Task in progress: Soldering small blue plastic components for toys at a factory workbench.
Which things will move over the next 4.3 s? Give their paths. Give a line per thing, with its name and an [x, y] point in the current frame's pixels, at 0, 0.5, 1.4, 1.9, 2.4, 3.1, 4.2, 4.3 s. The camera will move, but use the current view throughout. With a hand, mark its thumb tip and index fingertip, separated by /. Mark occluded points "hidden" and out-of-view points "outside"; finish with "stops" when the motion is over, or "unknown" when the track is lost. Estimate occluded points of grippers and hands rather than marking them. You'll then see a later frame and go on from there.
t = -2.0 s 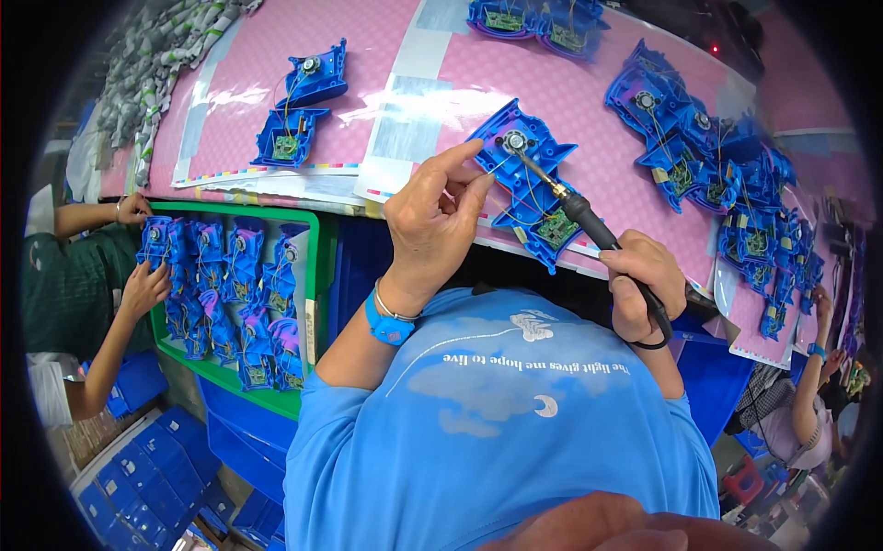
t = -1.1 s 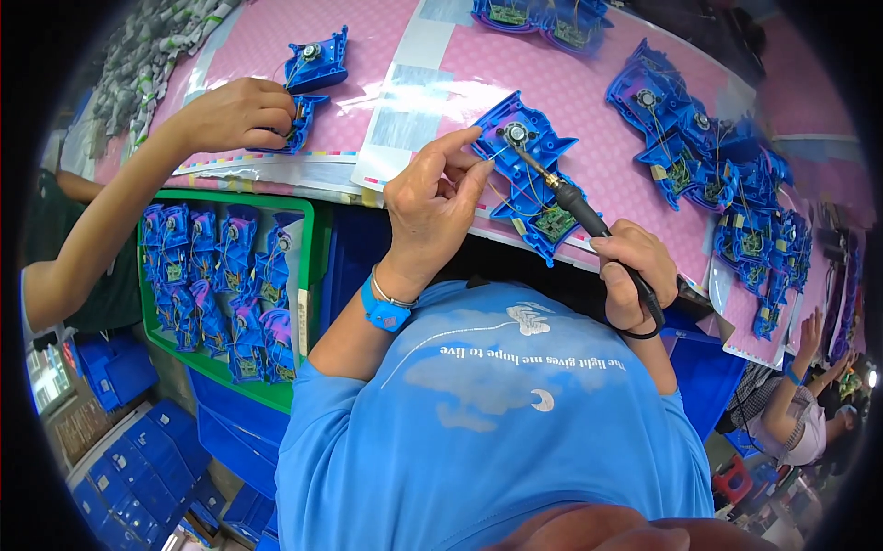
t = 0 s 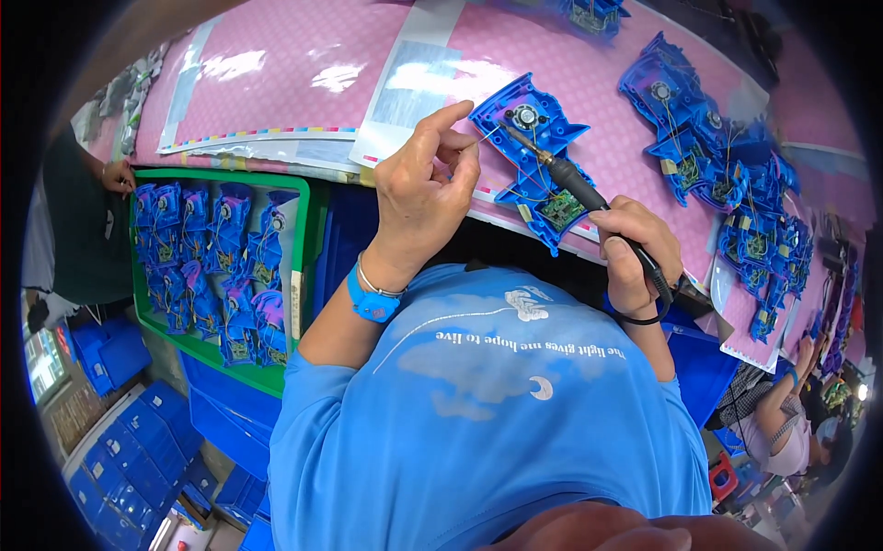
black soldering iron: [573, 180] [573, 181] [583, 185] [581, 185] [578, 185] [595, 193] [603, 191] [603, 191]
left hand: [469, 147]/[469, 105] [449, 150]/[449, 118] [485, 158]/[495, 144] [483, 160]/[491, 144] [484, 162]/[494, 145] [475, 195]/[501, 179] [508, 160]/[516, 144] [507, 160]/[516, 143]

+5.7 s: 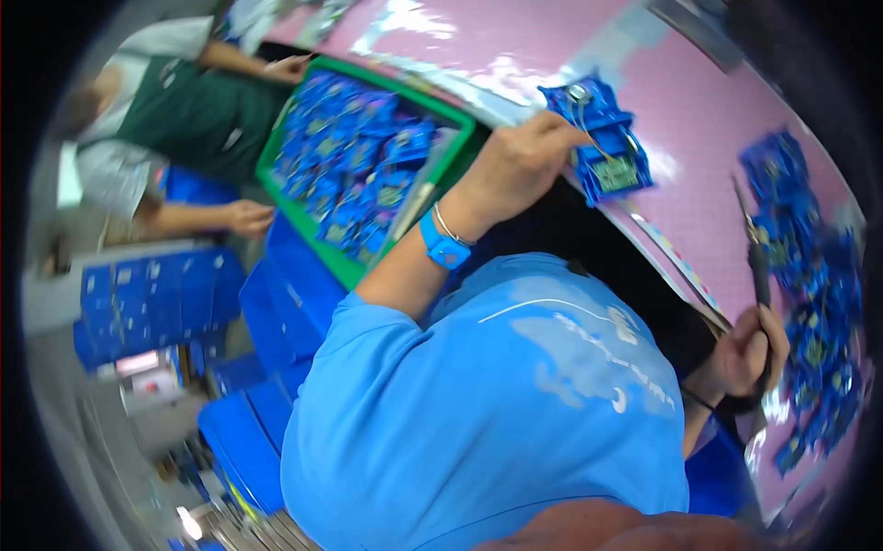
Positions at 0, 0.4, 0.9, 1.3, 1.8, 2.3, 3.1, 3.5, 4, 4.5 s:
black soldering iron: [757, 269] [760, 254] [780, 270] [803, 281] [728, 195] [717, 186] [716, 213] [703, 216] [699, 213] [694, 203]
blue toy shell with speaker and circuit board: [597, 138] [361, 149] hidden hidden hidden hidden hidden hidden hidden hidden
blue toy shell with speaker and circuit board: [780, 209] [780, 209] [780, 209] [766, 201] [687, 185] [677, 178] [671, 182] stops
left hand: [550, 151]/[574, 138] [350, 152]/[348, 132] [678, 191]/[713, 190] [733, 205]/[756, 213] [624, 189]/[637, 169] [656, 163]/[671, 149] [627, 150]/[643, 118] [639, 147]/[653, 110] [638, 145]/[649, 110] [622, 135]/[633, 94]
right hand: [757, 334]/[761, 310] [765, 329]/[764, 305] [767, 339]/[780, 311] [782, 339]/[797, 310] [659, 257]/[708, 212] [646, 251]/[698, 206] [710, 280]/[716, 248] [705, 276]/[706, 248] [701, 272]/[703, 246] [704, 258]/[701, 232]

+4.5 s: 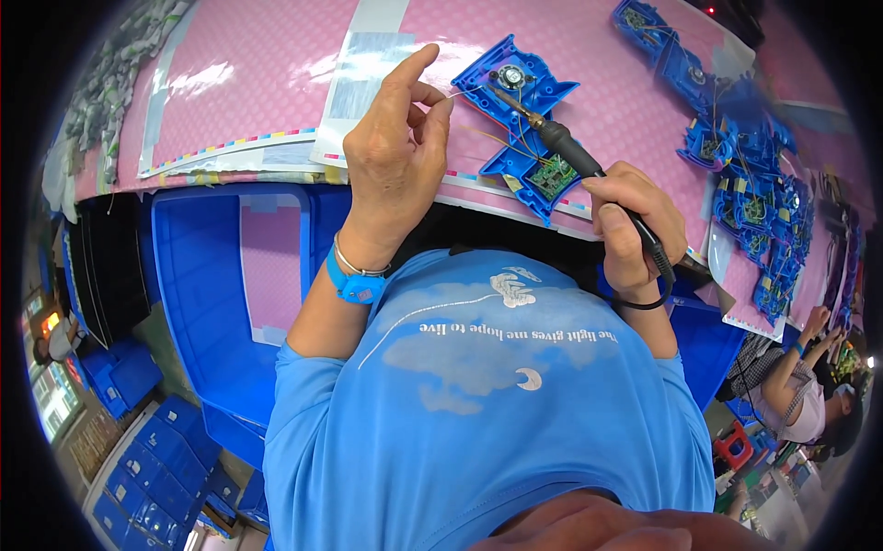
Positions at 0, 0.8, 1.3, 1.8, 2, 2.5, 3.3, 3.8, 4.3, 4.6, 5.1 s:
black soldering iron: [568, 147] [562, 144] [569, 142] [571, 145] [564, 143] [572, 147] [594, 155] [586, 150] [594, 152] [603, 150] [610, 149]
left hand: [446, 102]/[439, 50] [459, 94]/[452, 41] [464, 121]/[475, 108] [469, 122]/[475, 108] [468, 126]/[473, 111] [467, 123]/[472, 108] [469, 146]/[484, 132] [490, 133]/[502, 108] [493, 128]/[504, 106] [492, 126]/[502, 106] [486, 126]/[500, 106]
right hand: [607, 210]/[590, 177] [600, 202]/[584, 173] [608, 207]/[594, 173] [607, 207]/[595, 174] [595, 204]/[588, 178] [603, 211]/[596, 186] [630, 224]/[620, 198] [621, 216]/[612, 189] [627, 218]/[620, 191] [636, 218]/[626, 190] [645, 218]/[635, 189]

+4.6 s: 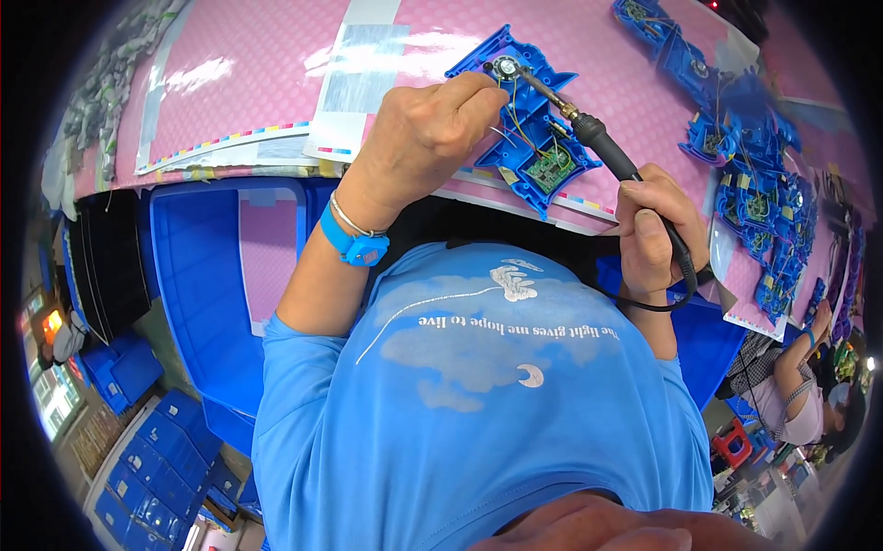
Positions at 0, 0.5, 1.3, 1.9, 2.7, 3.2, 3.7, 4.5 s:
black soldering iron: [602, 143] [609, 143] [682, 159] [724, 163] [702, 150] [645, 132] [630, 130] [581, 163]
blue toy shell with speaker and circuit board: [523, 118] [523, 118] [375, 36] [312, 28] stops
blue toy shell with speaker and circuit board: [704, 103] [704, 103] [704, 103] [704, 103] [619, 100] [583, 119] [524, 127] [524, 127]
left hand: [489, 119]/[498, 99] [483, 119]/[496, 99] [321, 43]/[352, 35] unknown
right hand: [635, 214]/[625, 184] [645, 214]/[634, 184] [693, 231]/[692, 194] [726, 223]/[731, 193] [684, 204]/[699, 181] [580, 192]/[629, 166] [596, 188]/[618, 165] [605, 235]/[599, 201]

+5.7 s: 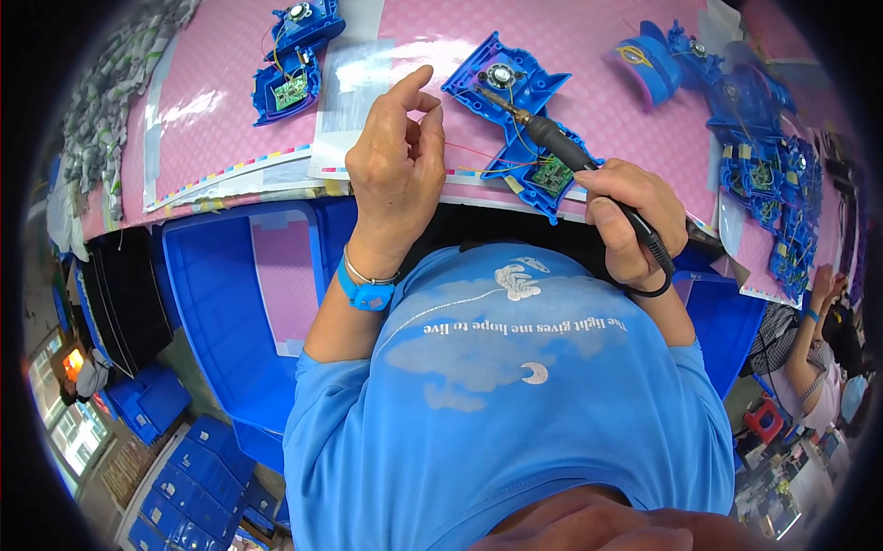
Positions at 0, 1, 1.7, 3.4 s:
black soldering iron: [556, 141] [563, 142] [571, 145] [574, 146]
left hand: [434, 111]/[430, 73] [444, 144]/[456, 133] [449, 159]/[462, 143] [443, 138]/[461, 119]
right hand: [596, 205]/[583, 173] [601, 209]/[591, 179] [614, 214]/[601, 177] [618, 212]/[602, 177]

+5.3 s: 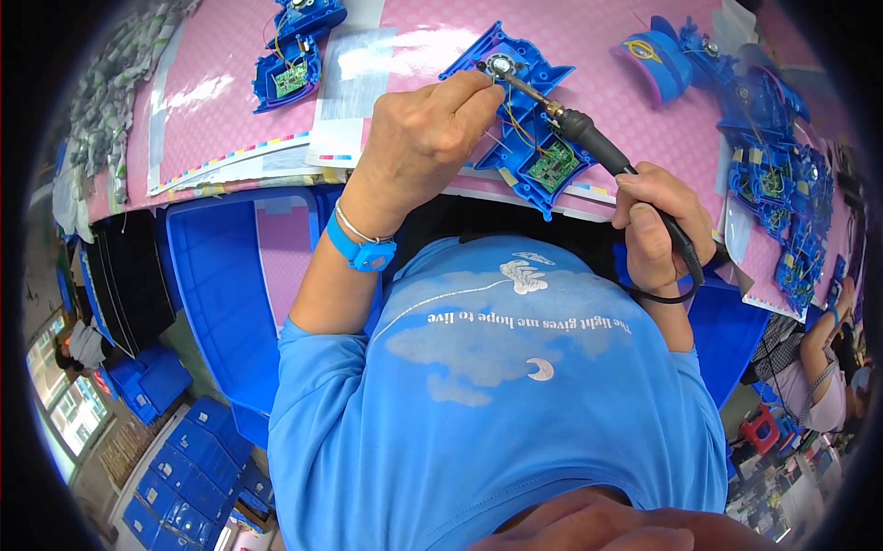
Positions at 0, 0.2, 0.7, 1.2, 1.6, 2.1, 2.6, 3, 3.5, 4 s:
black soldering iron: [589, 139] [599, 140] [600, 141] [664, 142] [704, 154] [756, 140] [757, 156] [727, 136] [598, 96] [571, 131]
blue toy shell with speaker and circuit board: [520, 117] [520, 117] [520, 117] [530, 103] [336, 38] [290, 43] stops
blue toy shell with yellow emblem: [657, 61] [657, 61] [657, 61] [657, 61] [657, 61] [657, 61] [666, 89] [653, 98] [524, 109] [499, 112]
left hand: [486, 109]/[495, 95] [486, 107]/[494, 93] [482, 110]/[490, 97] [480, 130]/[511, 113] [286, 51]/[312, 40] [590, 114]/[654, 102] [623, 136]/[601, 118] [638, 78]/[649, 64] [494, 146]/[491, 101] [426, 88]/[415, 48]
right hand: [630, 208]/[620, 176] [639, 212]/[630, 180] [640, 211]/[631, 178] [695, 222]/[692, 179] [716, 221]/[718, 186] [750, 194]/[756, 165] [752, 209]/[760, 181] [702, 170]/[715, 147] [586, 159]/[581, 129] [605, 208]/[597, 172]

